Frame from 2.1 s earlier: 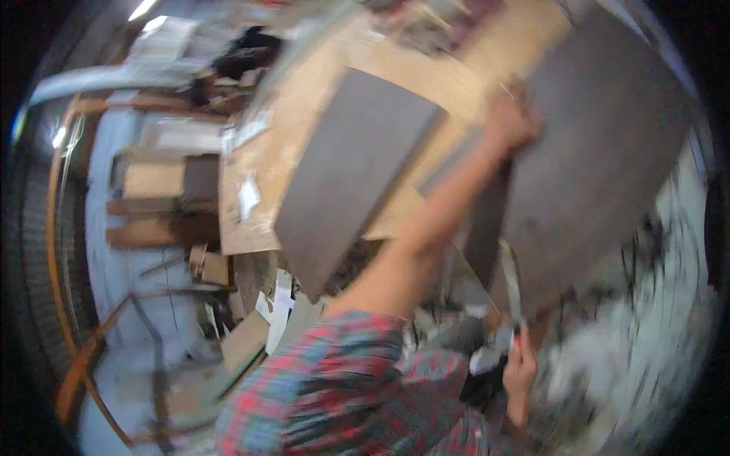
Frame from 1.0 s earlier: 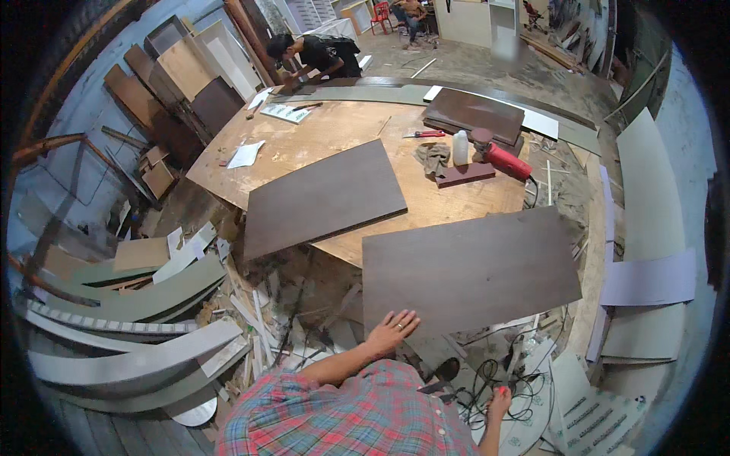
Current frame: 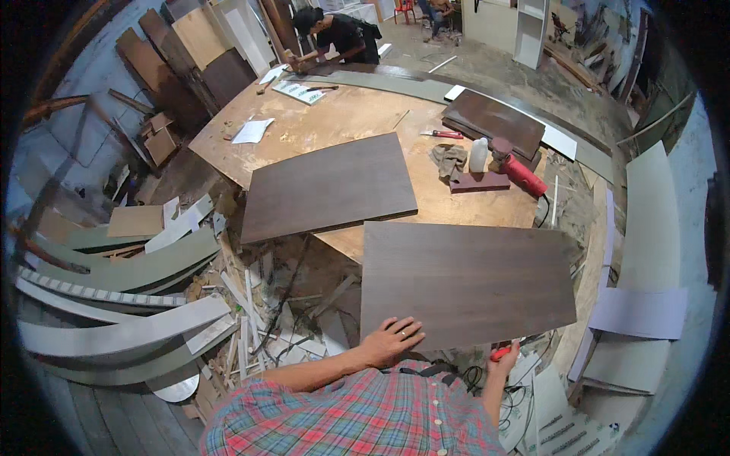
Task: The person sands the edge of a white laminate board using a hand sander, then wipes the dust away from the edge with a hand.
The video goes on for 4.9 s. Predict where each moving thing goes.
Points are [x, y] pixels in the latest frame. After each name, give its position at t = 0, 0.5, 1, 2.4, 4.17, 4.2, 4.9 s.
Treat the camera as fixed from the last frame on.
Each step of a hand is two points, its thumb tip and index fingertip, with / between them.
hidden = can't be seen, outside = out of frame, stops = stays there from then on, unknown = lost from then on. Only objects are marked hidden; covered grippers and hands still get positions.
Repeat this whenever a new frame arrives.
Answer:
laminate board with white and dark brown faces: [470, 283] [482, 273] [521, 231] [498, 294] [466, 331] [465, 332] [464, 326]
metal hand file with red handle: [503, 351] [559, 312] [601, 241] [600, 296] [441, 446] [439, 445] [450, 413]
left hand: [400, 352]/[423, 334] [390, 334]/[427, 312] [372, 281]/[401, 253] [388, 241]/[383, 255] [405, 362]/[408, 356] [404, 360]/[407, 354] [411, 299]/[409, 299]
right hand: [518, 340]/[515, 338] [552, 309]/[553, 306] [588, 240]/[589, 239] [604, 275]/[602, 279] [451, 442]/[446, 437] [447, 440]/[442, 435] [442, 416]/[441, 411]

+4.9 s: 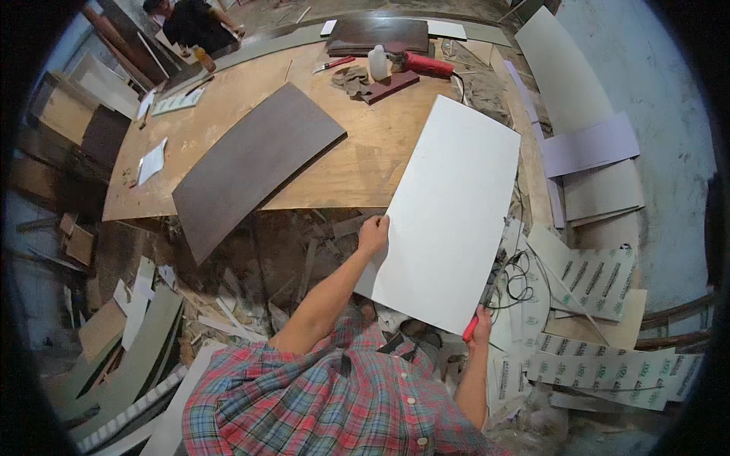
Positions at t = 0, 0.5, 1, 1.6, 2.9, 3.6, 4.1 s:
laminate board with white and dark brown faces: [447, 214] [437, 211] [444, 209] [446, 188] [447, 209] [406, 183] [408, 183]
metal hand file with red handle: [486, 299] [459, 306] [468, 307] [470, 313] [475, 315] [411, 274] [403, 277]
left hand: [386, 216]/[383, 219] [358, 234]/[352, 236] [350, 232]/[345, 219] [424, 124]/[419, 107] [354, 275]/[354, 268] [304, 215]/[297, 207] [303, 212]/[296, 206]
right hand: [481, 305]/[476, 302] [450, 301]/[451, 303] [463, 300]/[462, 304] [459, 314]/[455, 316] [469, 309]/[467, 311] [401, 272]/[402, 275] [397, 276]/[393, 274]

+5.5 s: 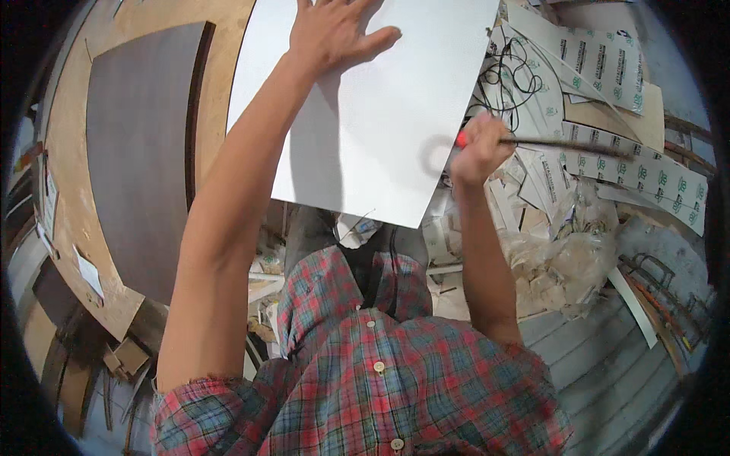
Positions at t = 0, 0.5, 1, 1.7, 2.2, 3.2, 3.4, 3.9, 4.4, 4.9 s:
laminate board with white and dark brown faces: [367, 55] [362, 54] [362, 56] [363, 58] [367, 26] outside stops
metal hand file with red handle: [542, 144] [545, 138] [550, 104] [531, 163] [480, 239] [494, 115] [479, 114] [491, 124] [525, 102] [522, 73]
left hand: [391, 31]/outside [391, 30]/outside [389, 30]/outside [395, 29]/outside [386, 38]/outside outside outside outside [477, 32]/outside [478, 6]/[479, 1]
right hand: [489, 113]/[486, 141] [488, 112]/[488, 138] [493, 93]/[490, 119] [486, 131]/[479, 157] [446, 215]/[437, 234] [489, 111]/[482, 117] [473, 117]/[466, 123] [490, 120]/[487, 122] [522, 107]/[516, 102] [529, 82]/[523, 74]

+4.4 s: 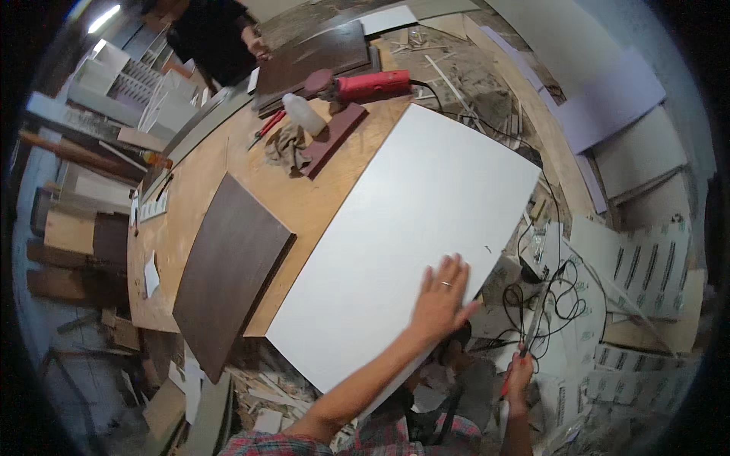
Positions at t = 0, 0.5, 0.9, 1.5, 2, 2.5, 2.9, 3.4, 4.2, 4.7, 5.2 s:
laminate board with white and dark brown faces: [399, 251] [399, 251] [405, 236] [402, 246] [412, 244] [415, 246] [415, 238] [410, 237] [409, 234] [416, 227] [417, 223]
metal hand file with red handle: [525, 348] [536, 318] [535, 289] [493, 249] [491, 231] [491, 261] [497, 265] [508, 272] [524, 242] [526, 246] [525, 213]
left hand: [471, 300]/[465, 265] [482, 274]/[481, 271] [381, 225]/[356, 209] [366, 214]/[336, 202] [363, 181]/[334, 176] [365, 181]/[335, 173] [363, 180]/[335, 172] [360, 183]/[333, 175] [357, 185]/[332, 176] [369, 168]/[343, 160] [378, 136]/[349, 138]
right hand: [518, 353]/[519, 346] [537, 328]/[540, 317] [569, 309]/[560, 299] [550, 270]/[527, 258] [542, 264]/[521, 247] [539, 286]/[517, 275] [549, 291]/[528, 275] [555, 287]/[535, 276] [563, 252]/[542, 240] [574, 270]/[561, 256] [567, 230]/[548, 217]

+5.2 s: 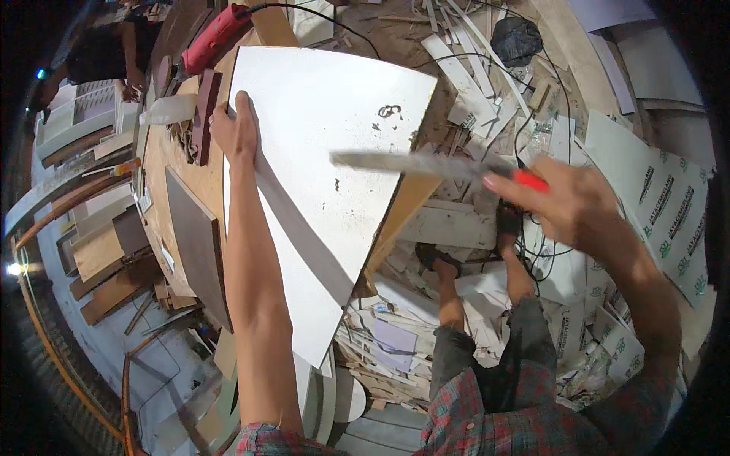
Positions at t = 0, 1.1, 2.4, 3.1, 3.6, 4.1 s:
laminate board with white and dark brown faces: [317, 177] [301, 189] [306, 194] stops
metal hand file with red handle: [443, 166] [427, 101] [550, 219] [567, 227] [578, 222] [573, 221]
left hand: [243, 94]/[224, 103] [240, 99]/[225, 109] [450, 196]/[429, 127] [443, 196]/[440, 192] [417, 116]/[406, 111] [422, 101]/[406, 97]
right hand: [531, 195]/[487, 175] [527, 127]/[469, 109] [577, 266]/[574, 242] [576, 272]/[576, 254] [584, 262]/[584, 243] [581, 261]/[581, 242]

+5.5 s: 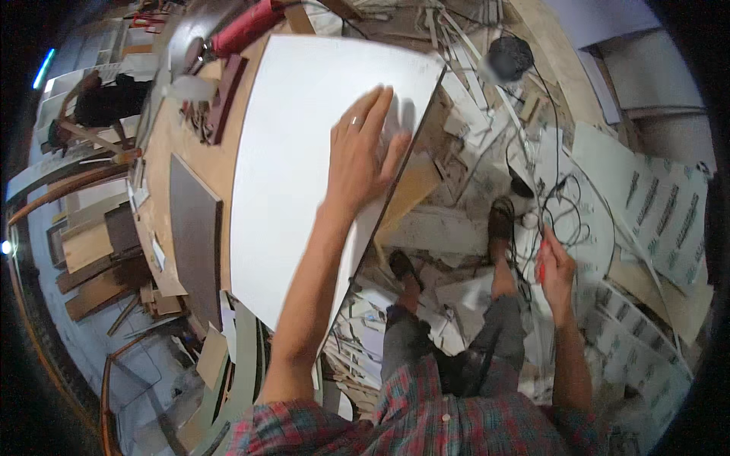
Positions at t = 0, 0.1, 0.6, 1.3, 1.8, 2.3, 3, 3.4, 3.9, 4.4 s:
laminate board with white and dark brown faces: [319, 173] [319, 173] [323, 195] [320, 202] [319, 199] [319, 199] [316, 200] [315, 198] [320, 198] [326, 198]
metal hand file with red handle: [540, 217] [537, 227] [426, 277] [401, 232] [385, 217] [355, 232] [356, 244] [360, 256] [380, 283] [336, 270]
left hand: [409, 143]/[396, 106] [410, 211]/[414, 166] [272, 191]/[255, 163] [258, 181]/[236, 162] [258, 182]/[235, 163] [257, 180]/[237, 163] [256, 177]/[236, 160] [258, 176]/[237, 157] stops
right hand: [544, 249]/[545, 227] [533, 262]/[538, 238] [421, 331]/[433, 311] [425, 289]/[419, 264] [426, 267]/[415, 239] [414, 277]/[398, 253] [398, 300]/[393, 276] [394, 305]/[388, 282] [393, 325]/[384, 306] [379, 327]/[371, 311]

